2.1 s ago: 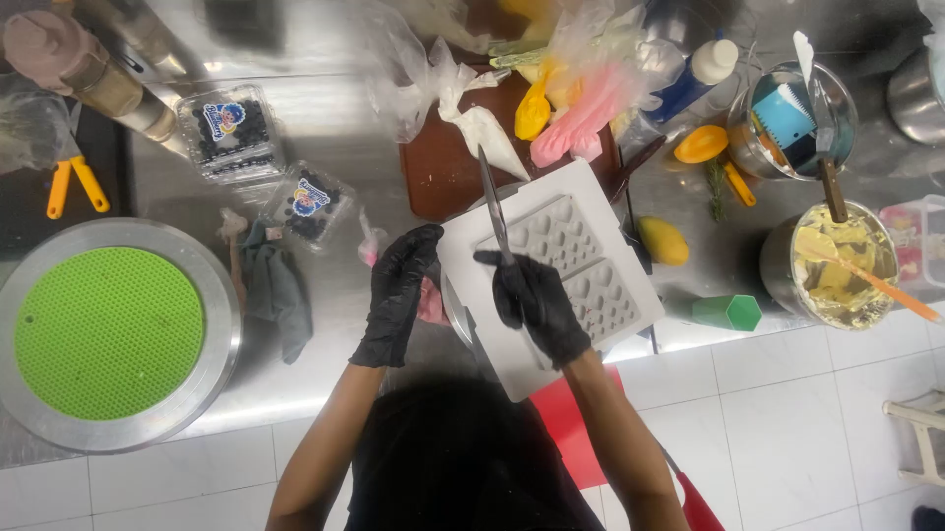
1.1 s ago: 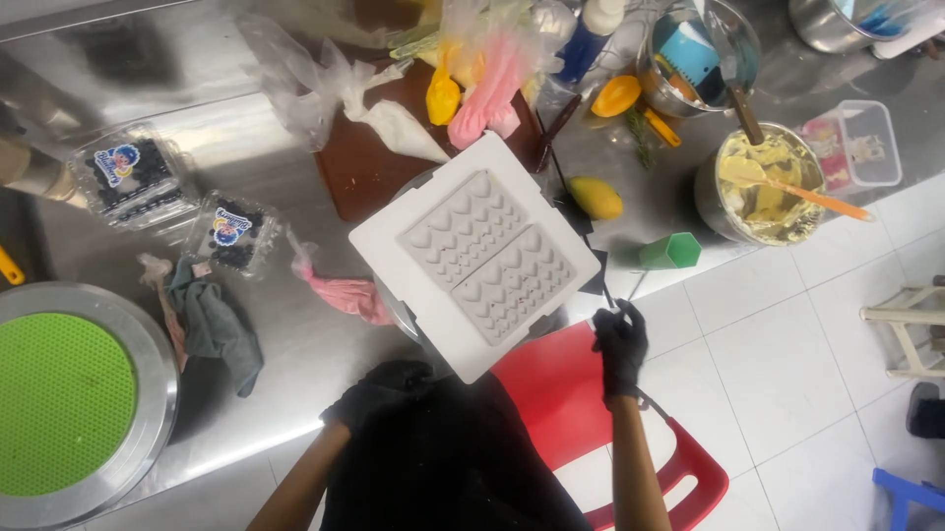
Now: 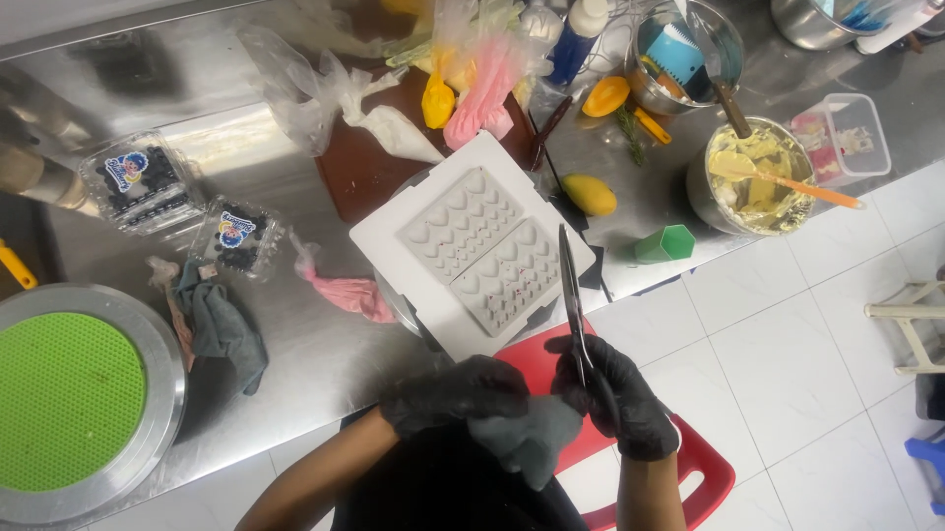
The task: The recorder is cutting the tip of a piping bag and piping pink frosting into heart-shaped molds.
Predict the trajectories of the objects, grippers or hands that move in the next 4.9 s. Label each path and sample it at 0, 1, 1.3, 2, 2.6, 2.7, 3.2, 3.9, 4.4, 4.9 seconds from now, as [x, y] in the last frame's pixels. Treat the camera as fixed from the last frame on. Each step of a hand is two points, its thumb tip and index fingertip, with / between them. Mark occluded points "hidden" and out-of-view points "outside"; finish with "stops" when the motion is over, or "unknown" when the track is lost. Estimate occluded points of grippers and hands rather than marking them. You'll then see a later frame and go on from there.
black-handled scissors: [577, 327] [424, 368] [410, 362] [391, 414] [421, 382] [432, 376] [451, 358] [425, 380] [414, 384] [482, 363]
small gray cloth: [527, 435] [439, 363] [428, 360] [383, 345] [402, 370] [401, 380] [328, 365] [385, 327] [352, 317] [353, 335]
left hand: [524, 423]/[527, 418] [402, 364]/[422, 329] [377, 343]/[408, 325] [349, 335]/[370, 314] [373, 354]/[399, 334] [395, 361]/[398, 335] [323, 361]/[321, 332] [401, 340]/[393, 323] [378, 329]/[369, 314] [360, 331]/[350, 310]
right hand: [570, 396]/[553, 352] [438, 472]/[433, 365] [424, 441]/[416, 360] [394, 450]/[392, 383] [436, 449]/[426, 367] [451, 454]/[441, 381] [472, 462]/[456, 393] [442, 418]/[428, 375] [436, 427]/[415, 373] [577, 386]/[500, 385]

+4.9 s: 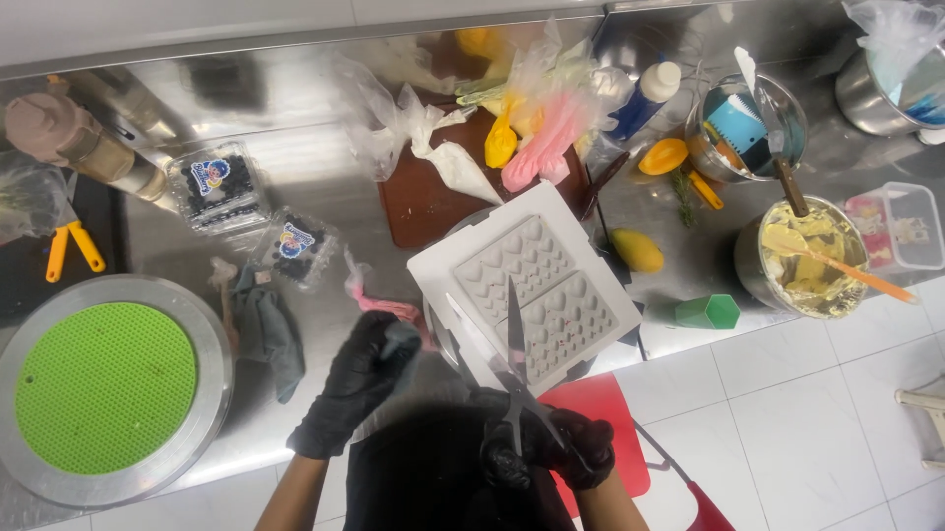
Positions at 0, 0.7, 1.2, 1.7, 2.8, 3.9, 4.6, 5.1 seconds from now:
black-handled scissors: [517, 389] [469, 344] [506, 357] [502, 329] [468, 354] [447, 355] stops
small gray cloth: [399, 345] [406, 365] stops
orange-handled palette knife: [701, 187] [701, 187] [684, 195] [681, 222] [489, 314] [452, 351] [450, 338] [452, 351]
left hand: [409, 343]/[402, 321] [446, 323]/[469, 332] [507, 356]/[522, 361] [499, 327]/[514, 316] [467, 357]/[481, 362] [445, 378]/[458, 364] stops
right hand: [613, 427]/[532, 414] [559, 354]/[531, 340] [679, 210]/[696, 190] [681, 239]/[690, 236] [530, 355]/[506, 315] [493, 373]/[462, 333] [495, 355]/[467, 319] [490, 362]/[467, 322]

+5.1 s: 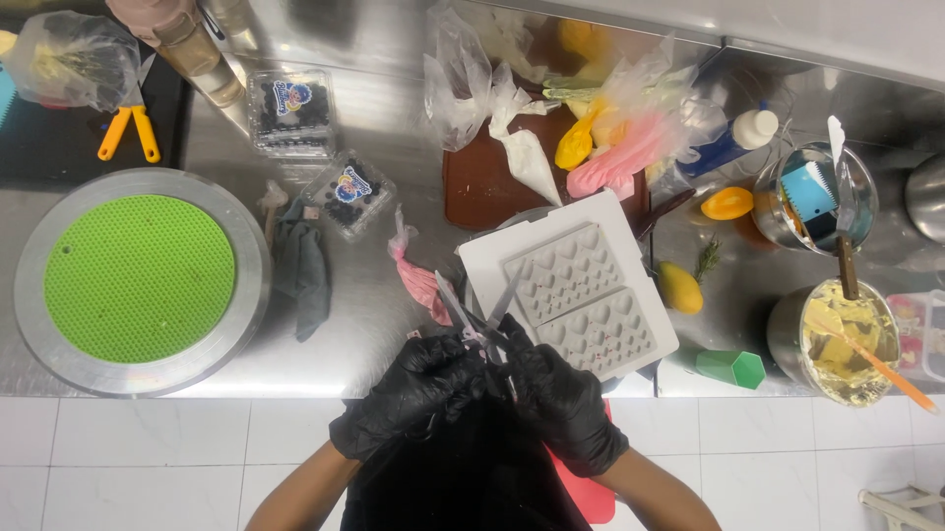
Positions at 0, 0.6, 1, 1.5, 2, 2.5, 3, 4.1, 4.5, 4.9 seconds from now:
black-handled scissors: [478, 344] [475, 342] [477, 343] [480, 347] [481, 364] [483, 365] [485, 360] [498, 350] [496, 343] [474, 342]
orange-handled palette knife: [498, 347] [503, 317] [500, 338] [501, 355] [502, 342] [503, 361] [498, 357] [513, 327] [514, 320] [498, 350]
left hand: [475, 369]/[487, 364] [475, 363]/[484, 359] [475, 364]/[487, 359] [467, 362]/[485, 361] [474, 372]/[474, 387] [474, 382]/[473, 381] [476, 380]/[484, 375] [497, 371]/[501, 377] [487, 368]/[500, 367] [473, 363]/[486, 360]
right hand: [522, 366]/[515, 321] [527, 356]/[524, 310] [521, 365]/[519, 323] [525, 389]/[515, 355] [529, 362]/[528, 358] [526, 375]/[522, 362] [517, 383]/[508, 367] [528, 351]/[526, 344] [525, 350]/[520, 343] [505, 370]/[499, 364]

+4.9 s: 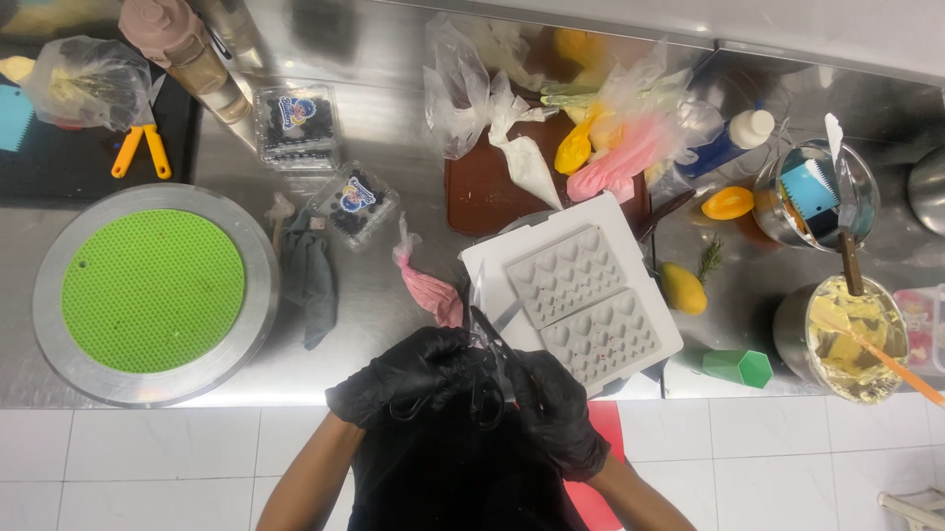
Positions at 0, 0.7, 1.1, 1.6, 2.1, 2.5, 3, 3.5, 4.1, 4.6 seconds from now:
black-handled scissors: [477, 344] [408, 357] [395, 330] [408, 320] [454, 359] [421, 346] [490, 406] [461, 385] [472, 404] [475, 402]
small gray cloth: [464, 357] [464, 357] [464, 357] [464, 357] [464, 357] [464, 355] [464, 354] [431, 351] [453, 354] [491, 379]
orange-handled palette knife: [501, 351] [479, 428] [717, 416] hidden hidden hidden hidden hidden hidden hidden
left hand: [476, 365]/[490, 362] [436, 354]/[433, 349] [401, 335]/[410, 339] [425, 331]/[435, 327] [454, 339]/[462, 337] [429, 361]/[435, 353] [438, 374]/[440, 354] [418, 348]/[433, 336] [433, 323]/[436, 326] [444, 272]/[431, 269]
right hand: [509, 371]/[502, 365] [465, 433]/[466, 417] [694, 398]/[700, 378] [640, 364]/[643, 353] [495, 419]/[516, 371] [410, 425]/[414, 357] [465, 412]/[465, 376] [459, 389]/[476, 378] [481, 429]/[477, 399] [469, 430]/[473, 398]

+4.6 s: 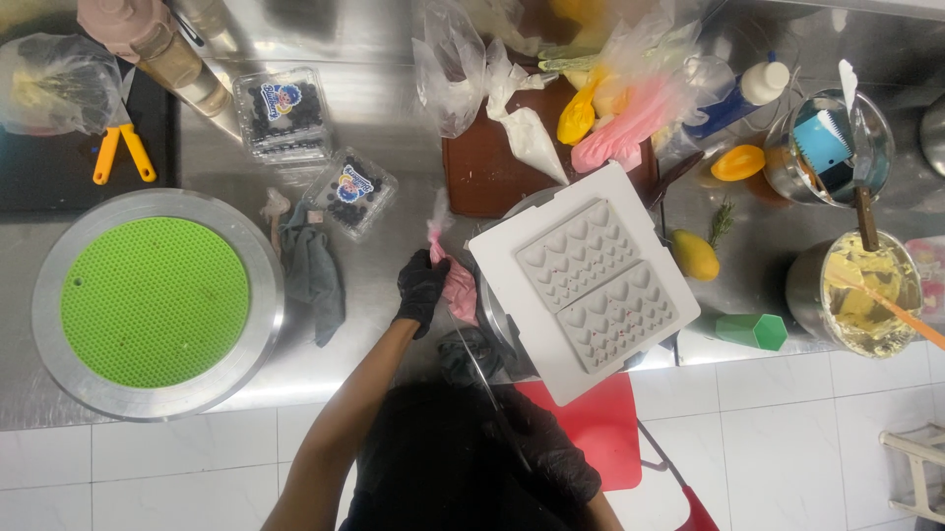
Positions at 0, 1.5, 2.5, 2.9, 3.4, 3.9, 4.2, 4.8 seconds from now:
black-handled scissors: [492, 398] [599, 301] [565, 367] [563, 366] [558, 363] stops
pink frosting piping bag: [456, 288] [468, 356] [465, 359] [454, 357] stops
left hand: [446, 260]/[433, 257] [463, 351]/[479, 346] [427, 366]/[432, 343] [414, 355]/[435, 354] [405, 362]/[428, 353] [404, 359]/[427, 355] [404, 356]/[431, 361] [409, 355]/[432, 367]
right hand: [488, 428]/[489, 393] [572, 375]/[573, 328] [589, 395]/[555, 380] [561, 424]/[550, 376] [563, 409]/[548, 372] [572, 394]/[544, 375] [578, 386]/[544, 375] [569, 397]/[544, 375]

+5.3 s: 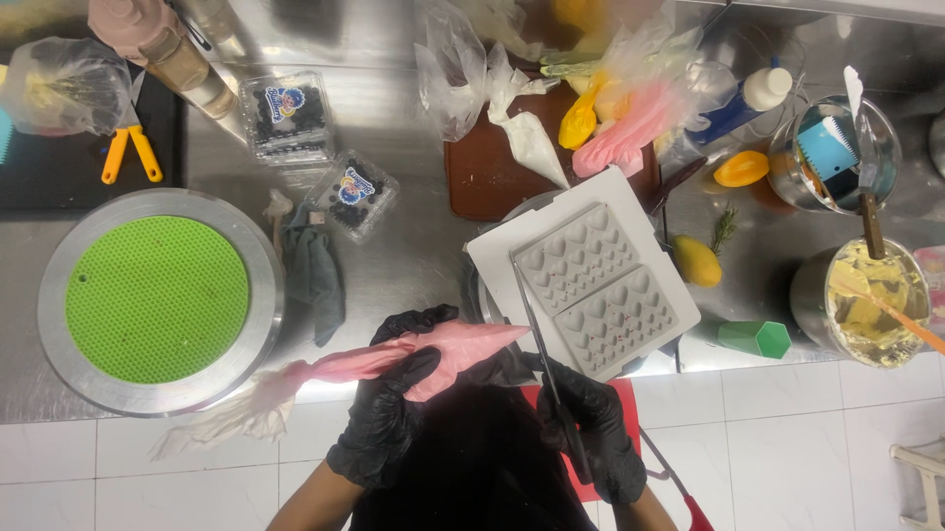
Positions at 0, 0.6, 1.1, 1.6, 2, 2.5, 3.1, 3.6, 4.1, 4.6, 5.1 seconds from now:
black-handled scissors: [543, 358] hidden hidden [444, 311] stops
pink frosting piping bag: [440, 353] [416, 337] [507, 273] [590, 257] [627, 250] [590, 247] [583, 286] [576, 292] stops
white board with heart molds: [583, 285] [583, 285] [583, 285] [583, 285] [589, 275] [571, 266] [572, 283] [577, 280] stops
left hand: [421, 356]/[424, 337] [383, 334]/[403, 314] [491, 227]/[542, 258] [598, 176]/[604, 248] [487, 238]/[465, 213] [498, 303]/[489, 272] [515, 346]/[507, 352] [520, 351]/[506, 363] [522, 346]/[510, 361] [519, 342]/[511, 336] [518, 343]/[506, 342]
right hand: [565, 387]/[542, 366] [442, 371]/[444, 355] [590, 319]/[594, 290] [589, 221]/[581, 222] [605, 204]/[591, 211] [633, 218]/[620, 215] [647, 249]/[621, 284] [632, 265]/[598, 296] [622, 271]/[591, 296] stops

